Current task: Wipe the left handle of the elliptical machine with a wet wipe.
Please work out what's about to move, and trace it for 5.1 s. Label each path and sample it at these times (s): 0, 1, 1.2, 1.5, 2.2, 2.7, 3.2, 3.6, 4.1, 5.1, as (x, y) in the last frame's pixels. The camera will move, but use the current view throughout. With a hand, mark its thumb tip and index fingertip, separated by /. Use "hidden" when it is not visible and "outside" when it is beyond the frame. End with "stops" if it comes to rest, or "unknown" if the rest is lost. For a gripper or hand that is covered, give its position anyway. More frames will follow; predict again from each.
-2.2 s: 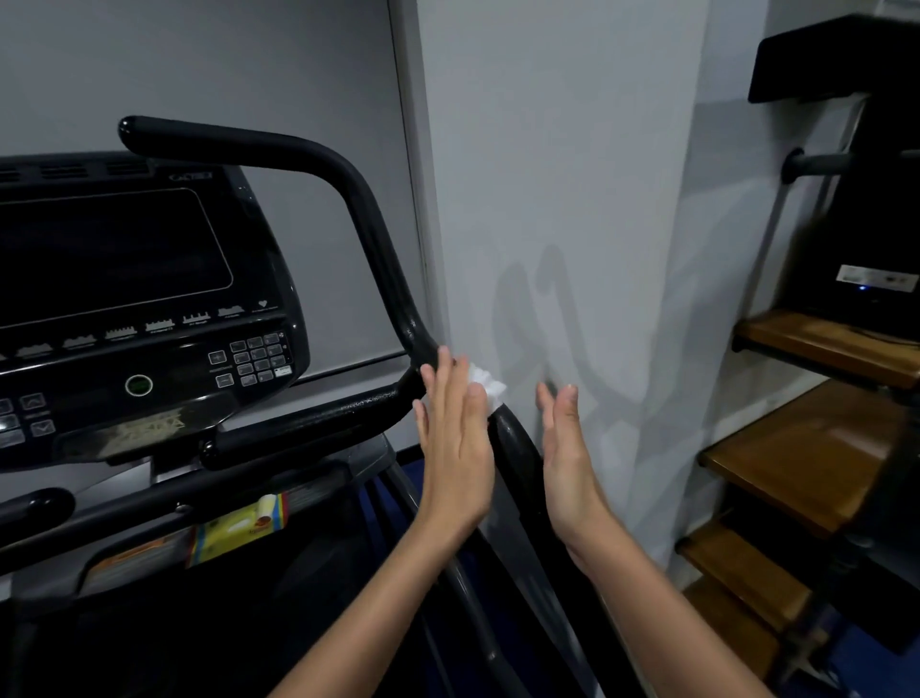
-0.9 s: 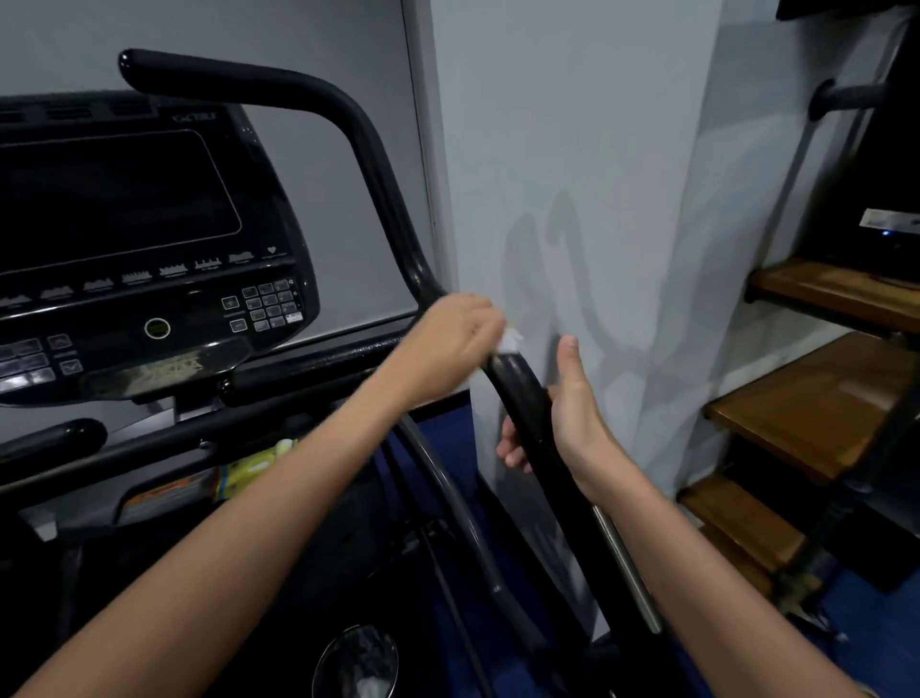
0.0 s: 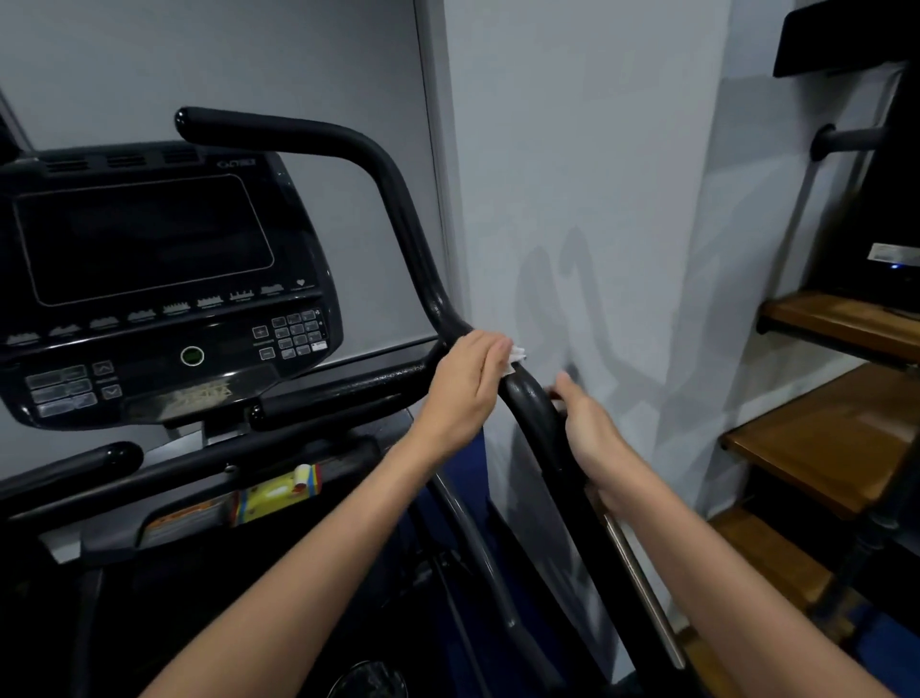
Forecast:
white wet wipe: (513, 355) (412, 365) (352, 383) (240, 409) (336, 382) (349, 379) (372, 378) (389, 378) (355, 381) (280, 387)
left hand: (500, 341)/(509, 367) (409, 374)/(397, 389) (342, 383)/(325, 400) (322, 371)/(310, 397) (326, 378)/(305, 407) (413, 367)/(405, 382) (326, 385)/(325, 423) (394, 390)/(377, 388) (355, 369)/(353, 399) (254, 382)/(282, 410)
right hand: (553, 370)/(525, 406) (435, 322)/(456, 310) (445, 340)/(460, 307) (446, 343)/(461, 305) (438, 345)/(460, 303) (437, 340)/(459, 309) stops

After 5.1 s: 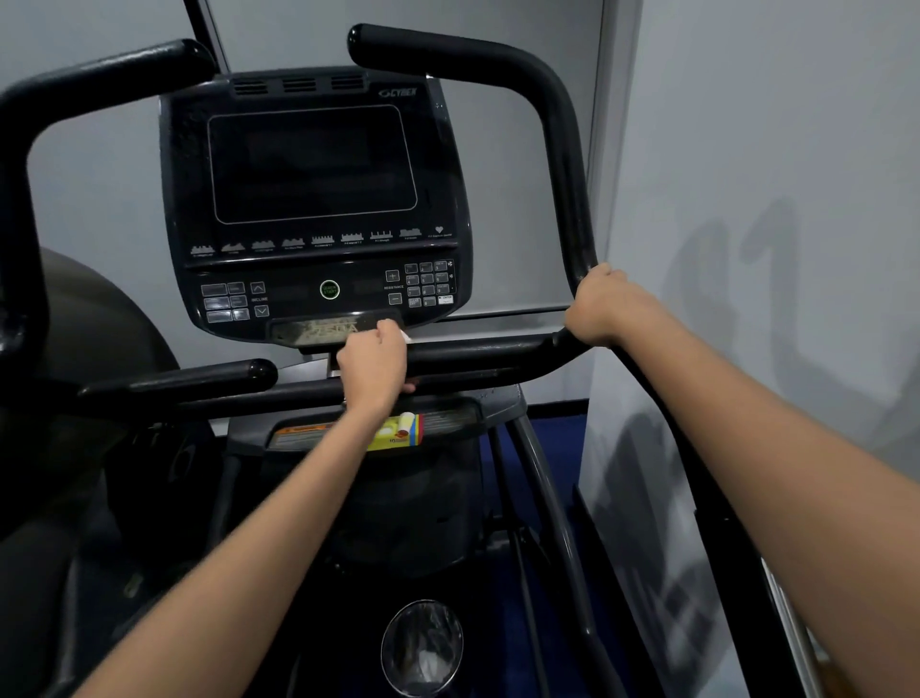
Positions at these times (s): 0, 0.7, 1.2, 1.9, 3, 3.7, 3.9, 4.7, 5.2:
white wet wipe: (402, 335) (551, 328) (514, 337) (463, 349) (514, 197) (534, 83) (555, 180) (512, 44) (436, 42)
left hand: (380, 326)/(401, 359) (549, 338)/(529, 350) (454, 332)/(441, 377) (465, 357)/(440, 345) (580, 163)/(590, 163) (593, 130)/(566, 148) (603, 226)/(585, 235) (492, 38)/(469, 70) (514, 33)/(494, 75)
right hand: (584, 311)/(610, 281) (576, 310)/(610, 281) (580, 312)/(611, 279) (584, 304)/(609, 278) (607, 237)/(580, 282) (606, 253)/(588, 261) (634, 238)/(595, 265) (577, 83)/(551, 119) (592, 101)/(559, 144)

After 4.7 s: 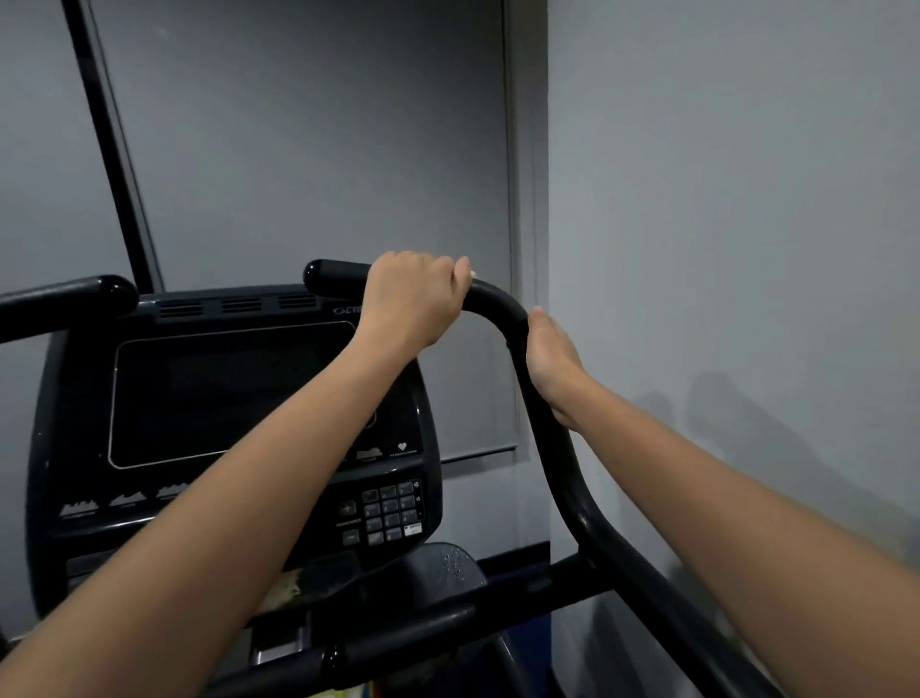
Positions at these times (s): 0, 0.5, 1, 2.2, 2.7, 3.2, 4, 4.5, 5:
white wet wipe: (471, 275) (395, 269) hidden (416, 274) (445, 279) (474, 284) (473, 282) (496, 345) (517, 405)
left hand: (453, 270)/(430, 294) (473, 265)/(453, 295) (368, 247)/(343, 262) (488, 275)/(474, 306) (385, 272)/(365, 306) (463, 285)/(440, 298) (463, 285)/(441, 294) (510, 291)/(485, 320) (579, 449)/(560, 438)
right hand: (538, 310)/(513, 335) (552, 322)/(518, 351) (553, 324)/(514, 354) (558, 327)/(518, 364) (555, 327)/(515, 367) (555, 328)/(515, 367) (553, 336)/(517, 371) (569, 399)/(538, 426) (598, 418)/(554, 453)

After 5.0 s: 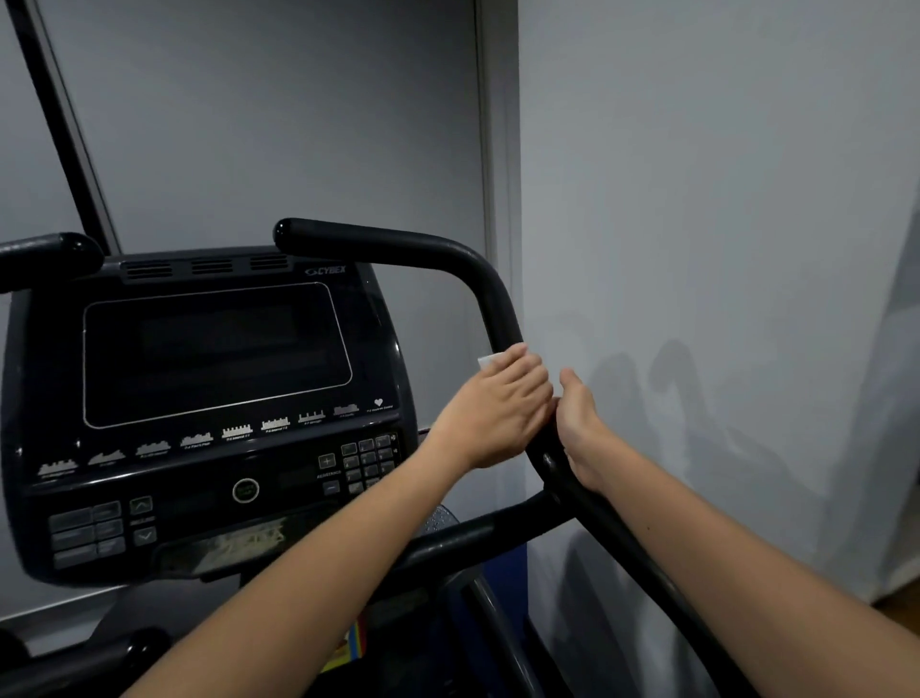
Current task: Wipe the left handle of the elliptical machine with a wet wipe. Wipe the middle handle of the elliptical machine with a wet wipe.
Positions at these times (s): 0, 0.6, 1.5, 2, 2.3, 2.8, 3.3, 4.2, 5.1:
white wet wipe: (489, 361) (457, 356) (395, 347) (259, 407) (238, 490) outside outside outside outside
left hand: (546, 399)/(530, 391) (522, 302)/(493, 314) (354, 326)/(412, 315) (166, 371)/(248, 371) (45, 522)/(95, 531) outside outside outside outside
right hand: (565, 371)/(524, 405) (559, 367)/(511, 415) (429, 335)/(413, 369) (262, 399)/(257, 410) (231, 471)/(244, 485) outside outside/(51, 664) outside outside

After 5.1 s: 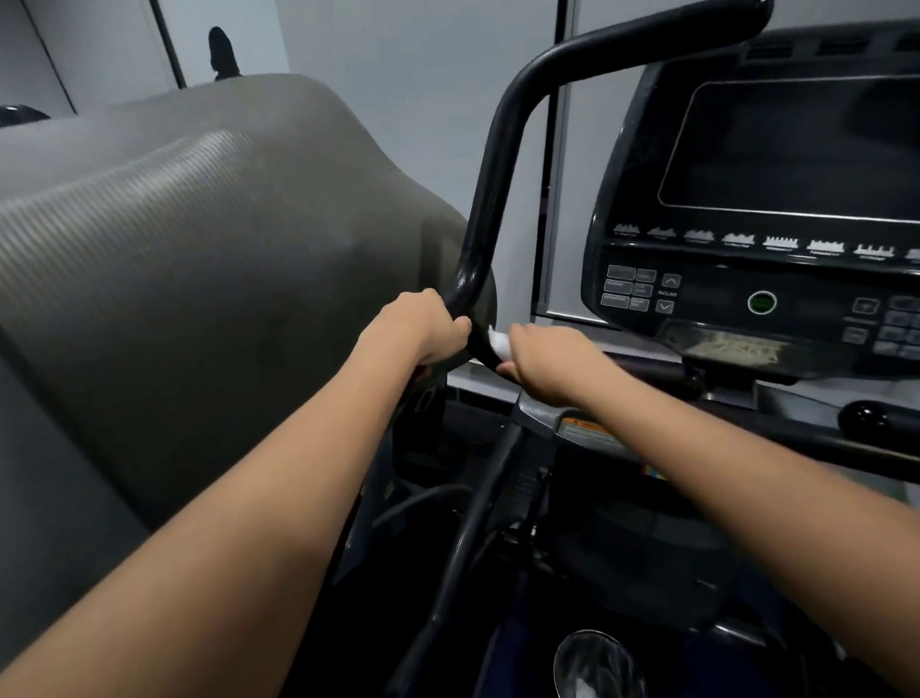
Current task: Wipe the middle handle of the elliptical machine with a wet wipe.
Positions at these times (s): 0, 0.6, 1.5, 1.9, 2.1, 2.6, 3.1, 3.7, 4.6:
white wet wipe: (500, 344) (607, 359) (527, 346) (619, 366) (571, 351) (602, 352) outside (569, 33) hidden
left hand: (463, 318)/(435, 323) (457, 321)/(440, 324) (462, 315)/(432, 312) (462, 314)/(432, 311) (461, 317)/(433, 312) (465, 315)/(434, 307) (523, 147)/(474, 142) (537, 117)/(523, 116) (517, 166)/(517, 169)
right hand: (500, 360)/(520, 341) (585, 377)/(625, 368) (521, 381)/(545, 360) (615, 402)/(646, 367) (542, 398)/(591, 387) (603, 353)/(625, 369) outside (584, 11)/(588, 44) outside/(703, 23)

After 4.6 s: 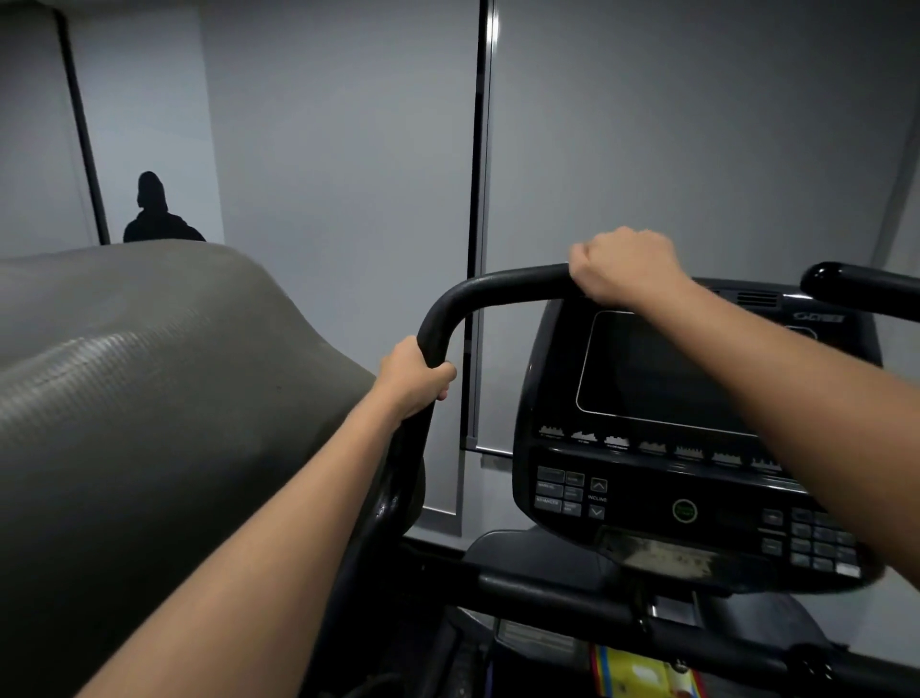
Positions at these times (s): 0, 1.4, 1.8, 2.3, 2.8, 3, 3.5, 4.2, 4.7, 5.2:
white wet wipe: hidden (607, 301) (561, 270) (495, 286) (428, 303) (427, 317) (432, 364) (395, 486) (445, 330) (402, 481)
left hand: (442, 372)/(442, 372) (439, 374)/(439, 365) (441, 376)/(437, 370) (439, 459)/(401, 453) (404, 548)/(360, 549) (405, 549)/(357, 553) (401, 551)/(373, 568) (378, 587)/(351, 625) (367, 593)/(345, 623) (343, 630)/(331, 658)
right hand: (585, 248)/(593, 268) (588, 250)/(598, 264) (574, 269)/(577, 274) (417, 325)/(442, 332) (436, 322)/(439, 272) (419, 351)/(456, 309) (409, 366)/(431, 378) (373, 472)/(378, 502) (419, 323)/(443, 333) (372, 475)/(394, 483)

